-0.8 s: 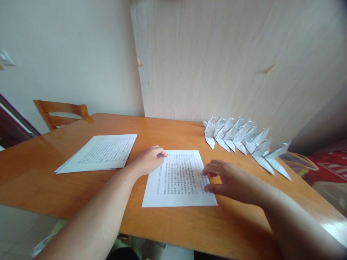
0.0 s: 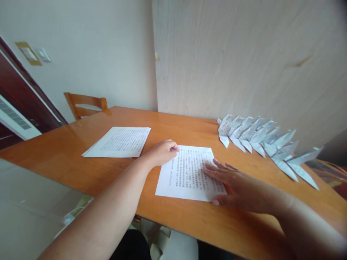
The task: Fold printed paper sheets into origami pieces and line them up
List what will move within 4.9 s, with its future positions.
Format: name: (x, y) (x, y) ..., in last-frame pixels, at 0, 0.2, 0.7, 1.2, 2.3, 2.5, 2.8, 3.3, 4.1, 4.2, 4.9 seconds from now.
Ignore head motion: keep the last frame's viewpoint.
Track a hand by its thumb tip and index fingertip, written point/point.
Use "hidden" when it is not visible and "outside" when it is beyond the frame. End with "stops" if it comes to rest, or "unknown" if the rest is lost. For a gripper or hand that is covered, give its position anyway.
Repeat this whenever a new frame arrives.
printed white paper sheet: (189, 173) (189, 173) (187, 169) (202, 155) (202, 154) (201, 157) (198, 161) (200, 160) (200, 162) stops
left hand: (174, 153)/(179, 153) (175, 153)/(179, 153) (180, 150)/(180, 152) (170, 129)/(182, 139) (182, 147)/(180, 147) (182, 149)/(181, 146) (180, 149)/(179, 141) (194, 170)/(203, 165) (194, 173)/(202, 166) stops
right hand: (216, 204)/(204, 168) (216, 202)/(204, 168) (213, 189)/(205, 167) (224, 162)/(217, 163) (219, 167)/(212, 160) (213, 172)/(207, 165) (211, 178)/(205, 170) (210, 180)/(204, 168) (211, 181)/(203, 167) stops

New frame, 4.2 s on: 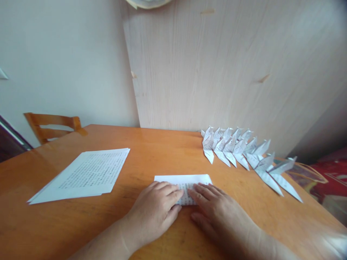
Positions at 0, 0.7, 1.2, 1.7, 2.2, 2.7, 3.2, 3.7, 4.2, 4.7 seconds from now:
left hand: (178, 206)/(187, 195) (177, 207)/(186, 196) (181, 208)/(185, 197) (181, 209)/(185, 195) (178, 206)/(185, 196) (174, 205)/(183, 197) (175, 204)/(183, 197) (179, 198)/(184, 197) (182, 197)/(183, 199) (190, 190)/(181, 193)
right hand: (197, 214)/(189, 195) (197, 215)/(190, 192) (198, 217)/(191, 194) (199, 215)/(191, 193) (197, 217)/(191, 193) (196, 219)/(190, 193) (193, 218)/(189, 192) (199, 230)/(192, 192) (201, 257)/(193, 190) (200, 259)/(192, 191)

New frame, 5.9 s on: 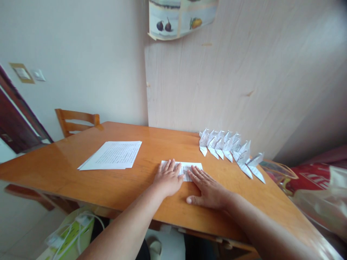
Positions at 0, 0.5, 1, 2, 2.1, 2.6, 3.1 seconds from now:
right hand: (189, 203)/(190, 171) (185, 215)/(185, 177) (198, 213)/(198, 180) (195, 179)/(198, 180) (195, 179)/(198, 180) (190, 183)/(196, 180) (191, 183)/(198, 180)

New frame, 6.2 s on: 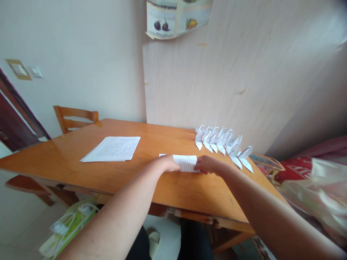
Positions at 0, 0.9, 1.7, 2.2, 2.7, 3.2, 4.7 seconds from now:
printed white paper sheet: (181, 163) (179, 163) (177, 164) (177, 163) (178, 164) (179, 165) (184, 174)
right hand: (197, 170)/(200, 172) (191, 173)/(195, 173) (191, 173)/(196, 173) (191, 173)/(196, 172) (199, 157)/(201, 160) (197, 158)/(196, 158) (195, 150)/(197, 150)

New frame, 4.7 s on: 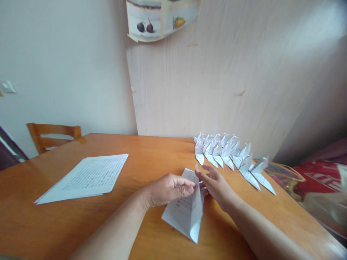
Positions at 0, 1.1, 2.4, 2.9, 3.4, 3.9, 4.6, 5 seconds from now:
printed white paper sheet: (185, 207) (196, 207) (186, 199) (194, 190) (191, 184) stops
right hand: (197, 170)/(200, 167) (216, 179)/(210, 174) (200, 208)/(208, 222) (199, 178)/(197, 188) (205, 176)/(200, 172) (198, 204)/(192, 193) (199, 205)/(191, 189) (199, 206)/(191, 188)

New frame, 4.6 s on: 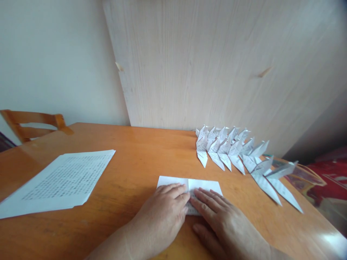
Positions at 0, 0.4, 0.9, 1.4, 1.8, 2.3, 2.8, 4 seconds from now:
left hand: (186, 209)/(194, 199) (185, 208)/(192, 200) (185, 207)/(193, 196) (185, 208)/(192, 194) (185, 210)/(192, 192) (186, 209)/(192, 193) (187, 209)/(190, 189) (188, 208)/(193, 189)
right hand: (199, 226)/(189, 201) (199, 225)/(190, 200) (199, 227)/(190, 200) (199, 227)/(190, 200) (200, 229)/(191, 199) (202, 238)/(193, 200) (204, 255)/(196, 199) outside/(191, 213)

